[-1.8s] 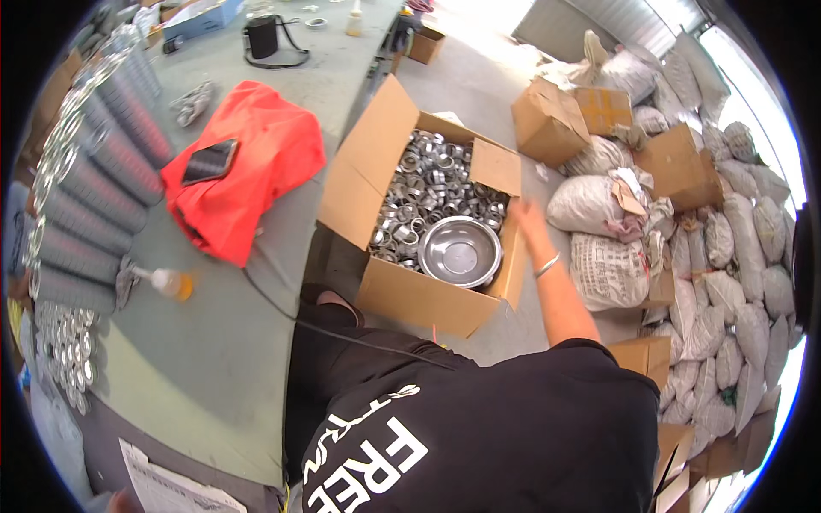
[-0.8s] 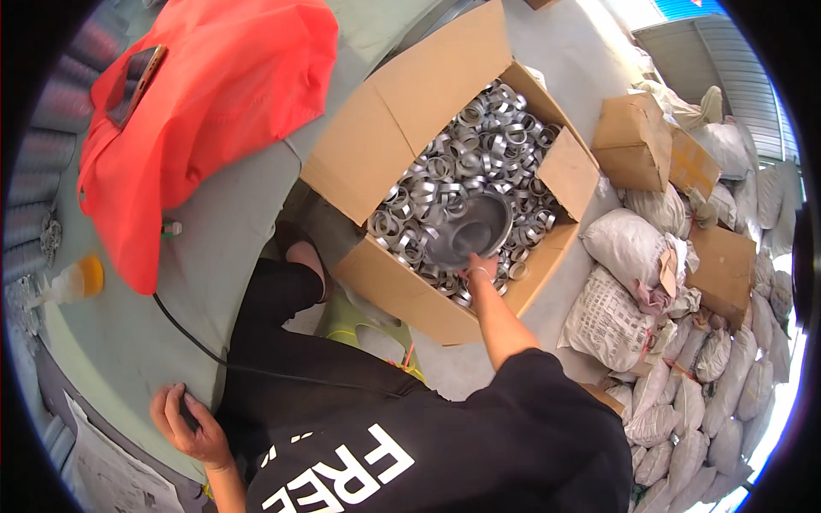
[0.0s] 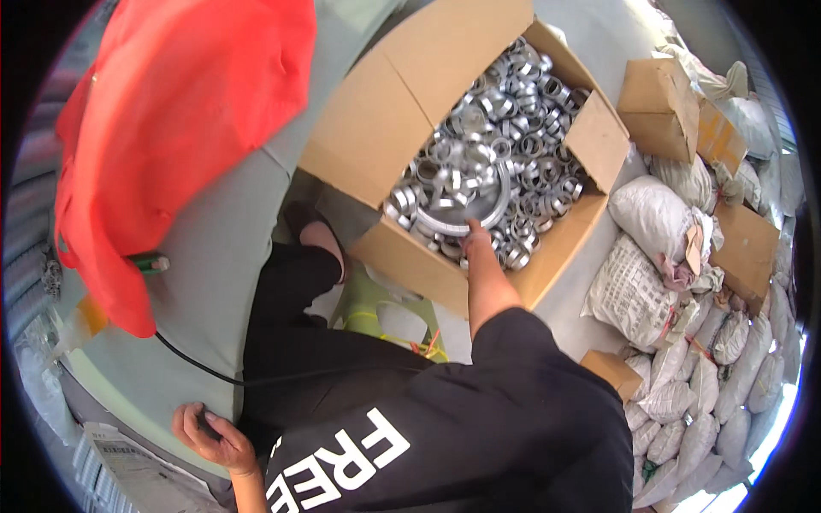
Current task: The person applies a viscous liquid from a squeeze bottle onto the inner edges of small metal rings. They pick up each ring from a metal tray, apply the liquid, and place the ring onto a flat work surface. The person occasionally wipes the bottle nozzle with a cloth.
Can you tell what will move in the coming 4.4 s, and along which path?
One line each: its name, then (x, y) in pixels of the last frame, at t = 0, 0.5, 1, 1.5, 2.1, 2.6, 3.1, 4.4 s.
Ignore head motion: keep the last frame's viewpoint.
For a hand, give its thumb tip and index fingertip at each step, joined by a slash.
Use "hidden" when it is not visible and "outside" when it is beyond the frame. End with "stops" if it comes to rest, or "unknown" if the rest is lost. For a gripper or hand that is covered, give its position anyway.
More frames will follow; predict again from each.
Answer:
round steel bowl: (462, 195) (474, 177) (537, 174) (423, 280) (191, 422) (180, 415) stops
squeeze bottle of amber glue: (80, 323) (80, 323) (80, 323) (80, 323) (80, 323) (80, 323) (78, 317) outside
silver ring: hidden hidden hidden hidden hidden hidden (143, 485) outside
left hand: (206, 419)/(194, 406) (203, 412)/(193, 402) (214, 412)/(212, 413) (219, 512)/(189, 479) (211, 505)/(191, 471) (193, 500)/(172, 483) (171, 473)/(130, 462) outside/(193, 503)
right hand: (468, 224)/(468, 228) (484, 223)/(484, 227) (553, 230)/(555, 230) (577, 374)/(574, 345) (211, 391)/(220, 364) (106, 318)/(68, 258) (82, 316)/(69, 278) outside

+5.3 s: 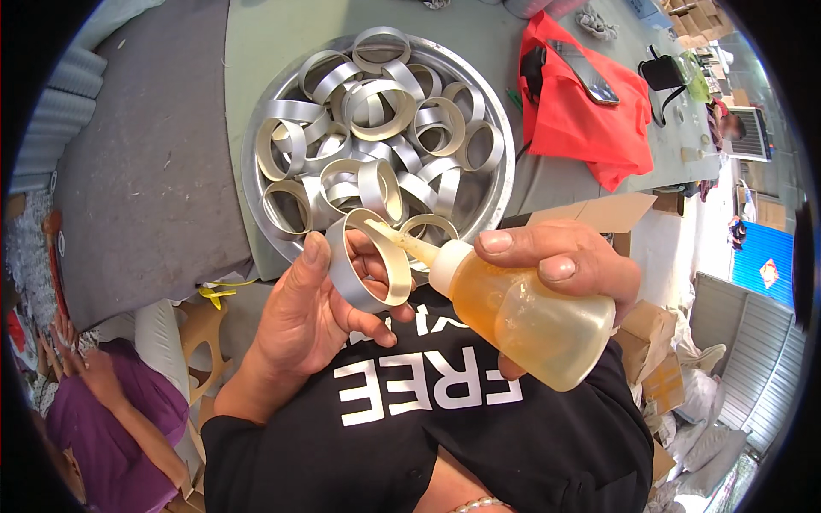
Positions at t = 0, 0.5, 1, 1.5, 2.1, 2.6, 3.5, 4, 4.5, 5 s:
squeeze bottle of amber glue: (523, 314) (526, 316) (541, 300) (520, 225) (475, 187) (526, 157) (540, 159) (538, 330) (492, 333) (504, 245)
silver ring: (369, 260) (368, 260) (388, 271) (425, 289) (424, 281) (150, 95) stops
silver ring: hidden hidden hidden hidden hidden hidden (212, 216) (347, 262) (359, 266) (409, 283)
left hand: (293, 224)/(385, 241) (328, 250)/(379, 225) (409, 333)/(368, 213) (401, 308)/(414, 271) (401, 287)/(404, 274) (239, 167)/(184, 125) (219, 227)/(185, 197) (264, 233)/(362, 241) (351, 300)/(345, 223) (386, 318)/(384, 272)
right hand: (504, 373)/(545, 271) (507, 344)/(533, 278) (552, 339)/(554, 242) (587, 217)/(536, 156) (535, 150)/(477, 156) (568, 148)/(546, 178) (584, 156)/(523, 137) (505, 393)/(593, 273) (509, 349)/(496, 241) (554, 269)/(533, 176)

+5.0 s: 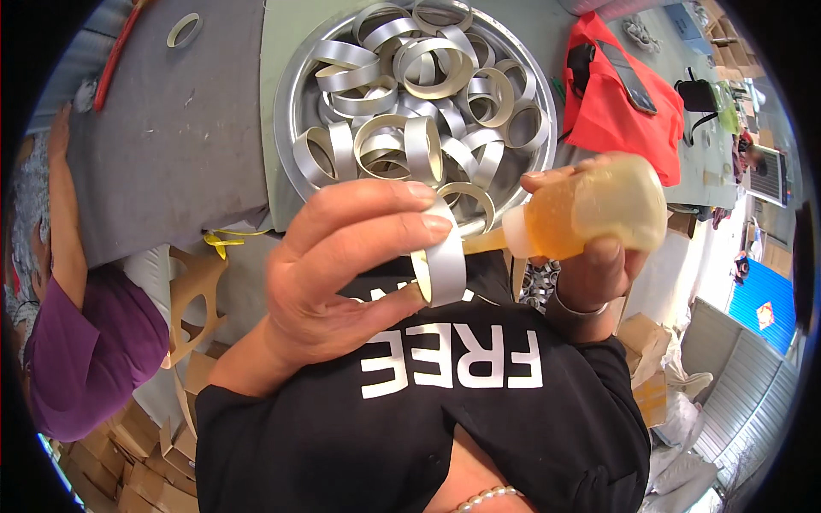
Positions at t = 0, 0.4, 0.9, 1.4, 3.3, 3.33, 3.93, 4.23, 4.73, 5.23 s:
squeeze bottle of amber glue: (590, 209) (555, 138) (585, 137) (590, 143) (528, 310) (532, 308) (498, 153) (664, 216) (659, 267) (650, 191)
silver ring: (439, 250) (324, 189) (173, 92) (173, 92) (173, 92) (173, 92) (173, 92) (173, 92) hidden hidden
silver ring: hidden hidden (348, 66) (217, 134) (375, 232) (375, 232) (420, 260) (236, 52) hidden hidden
left hand: (418, 281)/(434, 227) (331, 215)/(300, 151) (368, 66)/(343, 41) (243, 153)/(228, 151) (369, 278)/(368, 185) (381, 292)/(365, 182) (391, 266)/(402, 239) (324, 194)/(327, 123) (503, 278)/(525, 273) (393, 198)/(411, 91)
right hand: (607, 250)/(588, 158) (590, 130)/(541, 119) (620, 138)/(577, 115) (624, 152)/(581, 120) (534, 292)/(538, 242) (548, 280)/(521, 219) (548, 127)/(483, 127) (684, 231)/(657, 189) (673, 284)/(665, 246) (678, 217)/(643, 156)

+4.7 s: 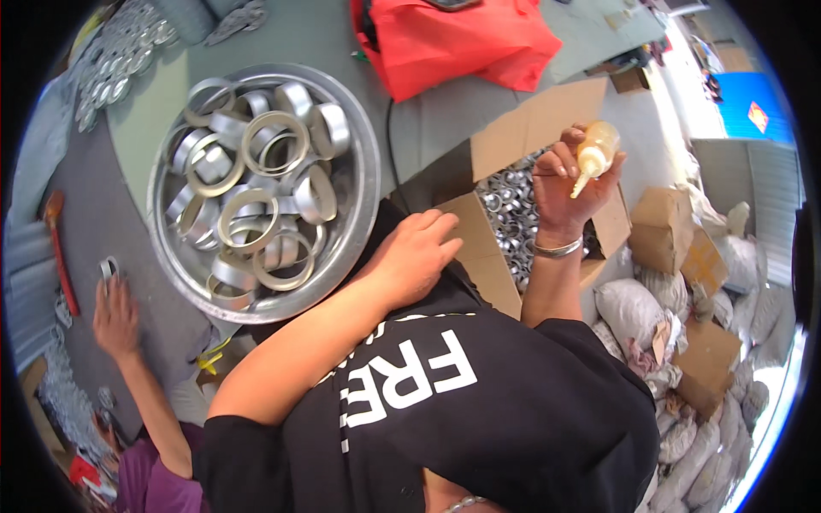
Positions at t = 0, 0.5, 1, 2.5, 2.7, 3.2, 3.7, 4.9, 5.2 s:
squeeze bottle of amber glue: (597, 149) (490, 86) (397, 84) (333, 112) (354, 103) (336, 138) (352, 198) (314, 141) (330, 117)
silver ring: hidden hidden (251, 257) (180, 278) (68, 287) stops
silver ring: hidden hidden hidden (212, 286) (212, 286) (229, 295) (245, 288) (274, 288) (104, 275)
left hand: (439, 264)/(457, 247) (262, 278)/(206, 203) (228, 289)/(206, 229) (186, 298)/(134, 283) (200, 305)/(147, 275) (254, 325)/(191, 273) (173, 308)/(237, 252) (247, 312)/(197, 289) (184, 257)/(152, 238)
right hand: (627, 156)/(586, 122) (548, 84)/(451, 58) (473, 65)/(355, 59) (361, 71)/(317, 97) (386, 63)/(336, 89) (386, 101)/(301, 123) (385, 265)/(343, 106) (331, 95)/(296, 135) (359, 79)/(317, 95)

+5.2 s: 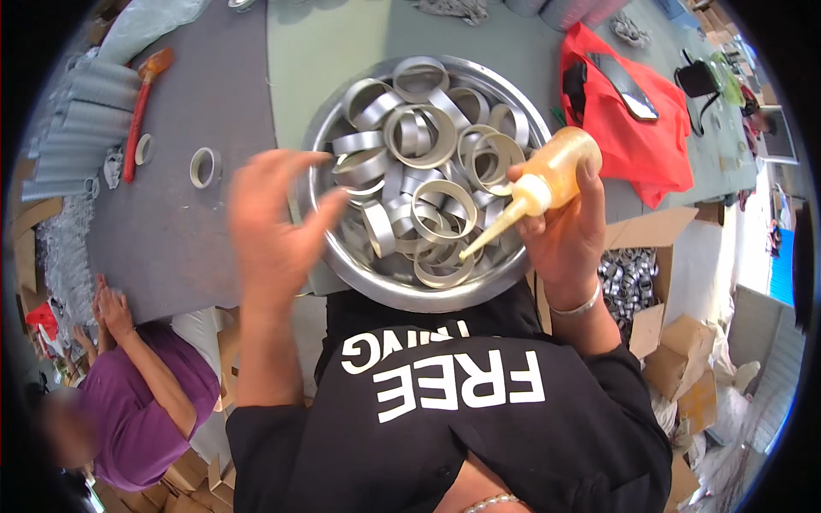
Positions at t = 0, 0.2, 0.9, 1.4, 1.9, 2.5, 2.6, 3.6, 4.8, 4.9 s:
squeeze bottle of amber glue: (557, 171) (574, 178) (593, 198) (602, 204) (603, 205) (558, 343) (539, 346) (555, 185) (530, 338) (534, 339)
silver ring: hidden hidden (392, 243) (392, 243) (419, 261) (413, 293) (419, 296) (271, 222) (273, 101) (273, 101)
silver ring: hidden hidden hidden hidden (374, 232) (374, 232) (374, 232) (374, 232) (405, 289) (405, 288)
left hand: (339, 198)/(315, 158) (379, 206)/(365, 185) (386, 269)/(373, 203) (391, 274)/(384, 207) (429, 283)/(403, 235) (371, 274)/(423, 265) (380, 283)/(425, 263) (310, 260)/(260, 206) (384, 297)/(405, 251) (409, 324)/(400, 243)
right hand: (598, 162)/(552, 145) (607, 171)/(554, 150) (631, 201)/(572, 166) (641, 219)/(584, 165) (644, 221)/(587, 165) (521, 394)/(596, 301) (499, 377)/(568, 310) (590, 170)/(541, 166) (490, 378)/(555, 296) (498, 374)/(556, 287)

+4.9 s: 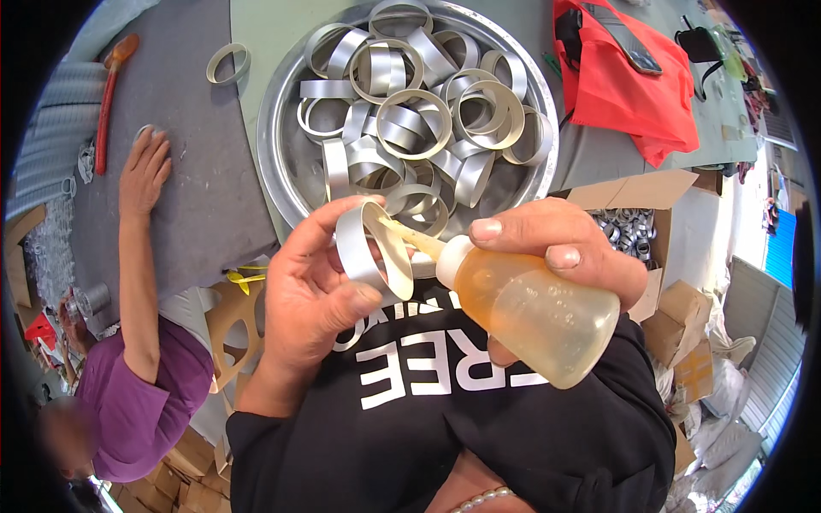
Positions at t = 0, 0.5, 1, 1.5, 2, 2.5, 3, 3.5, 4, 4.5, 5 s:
squeeze bottle of amber glue: (531, 309) (561, 193) (552, 125) (579, 135) (543, 286) (547, 273) (527, 156) (579, 119) (595, 138) (600, 139) (595, 135)
silver ring: (375, 251) (418, 269) (213, 177) (154, 159) stops
silver ring: (335, 169) (335, 169) (335, 169) (334, 169) (380, 238) (389, 246) (425, 266) (146, 176) (146, 176) hidden hidden
silver ring: hidden hidden hidden hidden hidden hidden hidden hidden (362, 180) (397, 193) (285, 159)
left hand: (378, 295)/(368, 200) (414, 287)/(405, 250) (272, 211)/(214, 163) (330, 205)/(323, 140) (327, 228)/(382, 205) (403, 300)/(371, 197) (400, 282)/(427, 259) (412, 245)/(359, 191) (353, 227)/(348, 198) (412, 231)/(400, 197) (266, 168)/(252, 142)
right hand: (490, 349)/(558, 243) (570, 225)/(536, 128) (599, 108)/(539, 100) (633, 134)/(553, 102) (506, 359)/(595, 210) (505, 327)/(584, 180) (553, 132)/(496, 134) (635, 116)/(566, 93) (644, 140)/(582, 104) (651, 142)/(589, 106) (647, 137)/(581, 103)

